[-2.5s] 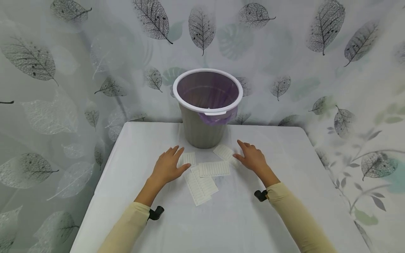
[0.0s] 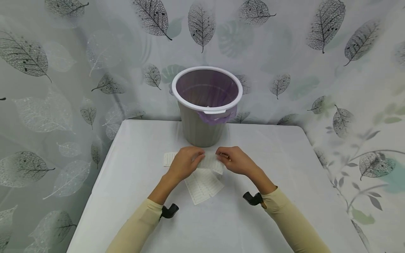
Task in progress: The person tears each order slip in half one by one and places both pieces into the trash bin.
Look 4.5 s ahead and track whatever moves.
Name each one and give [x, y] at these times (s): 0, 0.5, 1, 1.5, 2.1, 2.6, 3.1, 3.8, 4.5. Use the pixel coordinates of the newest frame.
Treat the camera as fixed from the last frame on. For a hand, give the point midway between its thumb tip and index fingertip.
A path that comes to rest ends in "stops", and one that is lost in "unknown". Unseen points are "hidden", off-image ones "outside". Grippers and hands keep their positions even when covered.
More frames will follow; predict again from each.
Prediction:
right hand: [219, 158] [211, 157] [210, 157] [211, 156] stops

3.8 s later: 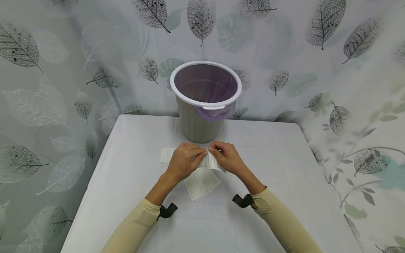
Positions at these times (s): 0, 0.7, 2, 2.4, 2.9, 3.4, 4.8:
white printed order slip: [209, 161] [211, 160] [214, 160] [215, 160] [216, 160] [216, 159] [223, 145]
left hand: [208, 154] [206, 152] [205, 152] [204, 152] [204, 151] [203, 151] [199, 133]
right hand: [211, 151] [211, 150] [213, 149] [213, 149] [214, 149] [215, 149] [221, 133]

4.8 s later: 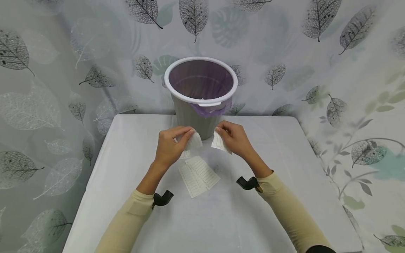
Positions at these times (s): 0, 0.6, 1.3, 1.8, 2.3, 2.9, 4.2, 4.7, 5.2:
white printed order slip: [220, 143] [223, 120] [221, 87] [216, 79] [216, 82] hidden hidden hidden hidden
left hand: [195, 131] [190, 107] [189, 73] [193, 67] [193, 67] [191, 66] [172, 113] [181, 135] [188, 150]
right hand: [218, 131] [221, 107] [222, 74] [219, 67] [219, 69] [221, 68] [231, 105] [217, 138] [211, 157]

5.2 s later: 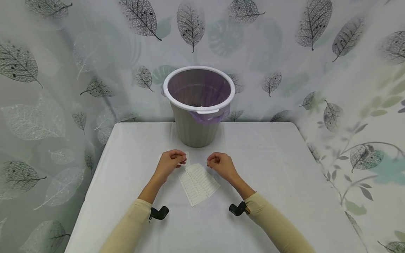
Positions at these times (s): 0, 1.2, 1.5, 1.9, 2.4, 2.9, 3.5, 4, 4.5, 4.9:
left hand: [187, 156] [194, 166] [193, 165] [195, 165] [203, 167] [206, 167] [207, 165] stops
right hand: [210, 162] [212, 184] [213, 182] [211, 176] [211, 172] [208, 167] stops

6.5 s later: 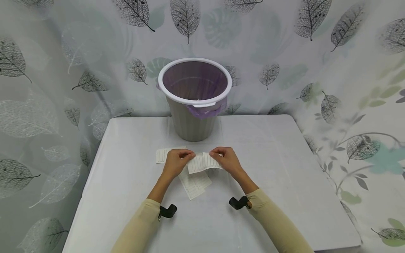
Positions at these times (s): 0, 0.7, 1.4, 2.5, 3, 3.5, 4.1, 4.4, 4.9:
white printed order slip: [204, 162] [205, 160] [205, 160] [211, 159] [212, 160] stops

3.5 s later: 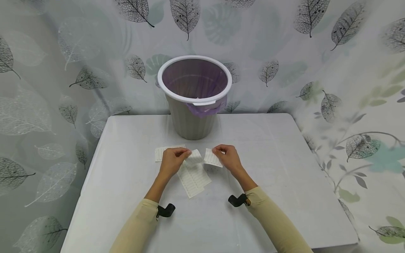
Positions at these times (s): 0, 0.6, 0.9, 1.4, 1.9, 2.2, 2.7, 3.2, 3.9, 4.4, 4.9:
white printed order slip: [213, 158] [213, 158] [213, 158] [214, 158] [222, 153] [225, 145] [224, 131] [218, 105] [207, 82] [203, 80] hidden
left hand: [192, 152] [191, 152] [191, 152] [191, 152] [183, 145] [180, 137] [176, 116] [179, 93] [182, 69] stops
right hand: [214, 151] [216, 151] [216, 151] [217, 151] [224, 145] [227, 137] [227, 121] [221, 94] [211, 70] [209, 72] [210, 75]

